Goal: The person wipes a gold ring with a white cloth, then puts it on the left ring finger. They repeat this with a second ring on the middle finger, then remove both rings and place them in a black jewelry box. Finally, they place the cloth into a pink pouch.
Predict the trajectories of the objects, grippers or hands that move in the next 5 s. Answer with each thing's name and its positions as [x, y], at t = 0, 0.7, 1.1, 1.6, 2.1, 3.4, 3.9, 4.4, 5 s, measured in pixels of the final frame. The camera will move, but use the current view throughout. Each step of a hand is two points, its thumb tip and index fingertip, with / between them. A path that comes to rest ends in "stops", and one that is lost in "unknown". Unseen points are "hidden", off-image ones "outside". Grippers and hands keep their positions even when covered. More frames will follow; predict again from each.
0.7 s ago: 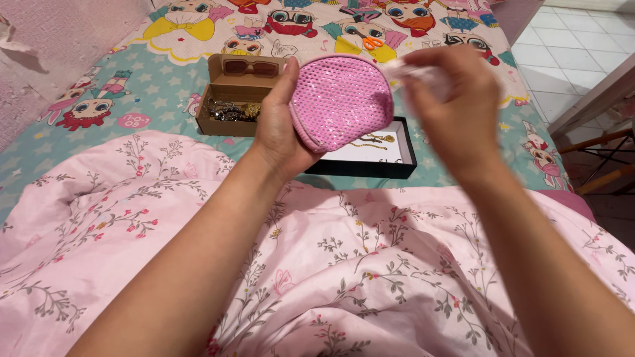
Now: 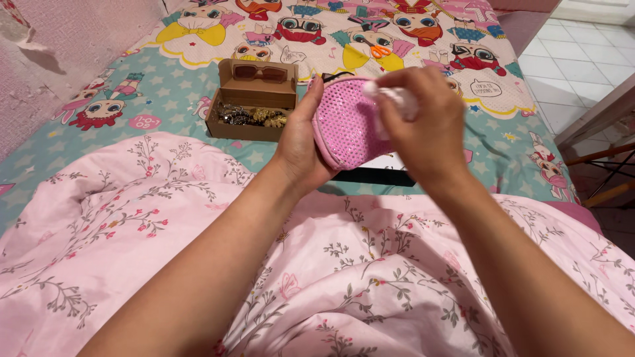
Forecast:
pink sequined zip pouch: [352, 121] [361, 116] [359, 110] [356, 124] [355, 123] [349, 145] [357, 159] [355, 131] [358, 151]
small white cloth: [394, 103] [407, 97] [350, 137] [406, 122] [370, 154] [397, 152] [380, 134] [413, 137] [386, 122]
left hand: [315, 76]/[368, 81] [333, 82]/[374, 81] [327, 89]/[374, 102] [325, 93]/[366, 91] [322, 96]/[366, 93] [326, 110]/[361, 110] [355, 112]/[382, 136] [327, 96]/[366, 99] [350, 110]/[377, 119]
right hand: [377, 98]/[382, 85] [392, 90]/[405, 83] [342, 132]/[349, 120] [390, 118]/[400, 110] [353, 150]/[360, 139] [381, 147]/[388, 137] [362, 127]/[371, 119] [399, 130]/[408, 122] [367, 114]/[377, 104]

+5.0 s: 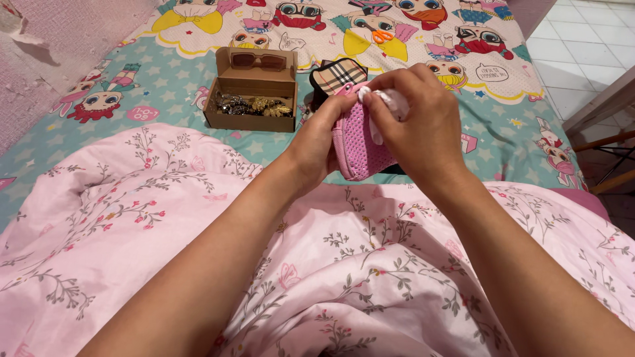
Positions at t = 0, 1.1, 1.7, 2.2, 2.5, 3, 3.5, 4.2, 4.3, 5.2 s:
pink sequined zip pouch: [357, 137] [361, 120] [334, 111] [338, 120] [344, 122] [345, 132] [351, 129] [363, 118] [365, 118] [356, 111]
small white cloth: [386, 106] [399, 111] [351, 178] [372, 170] [377, 155] hidden hidden hidden hidden hidden
left hand: [349, 94]/[377, 104] [339, 84]/[379, 88] [298, 78]/[339, 77] [333, 100]/[348, 103] [345, 133]/[347, 112] [341, 145]/[355, 124] [356, 142]/[352, 109] [358, 129]/[364, 108] [357, 129]/[365, 108] [365, 118]/[360, 121]
right hand: [366, 98]/[376, 87] [382, 101]/[393, 95] [345, 180]/[351, 173] [375, 160]/[371, 158] [364, 126]/[365, 129] [342, 142]/[358, 135] [358, 137]/[369, 133] [387, 109]/[395, 112] [392, 107]/[400, 110] [370, 102]/[379, 104]

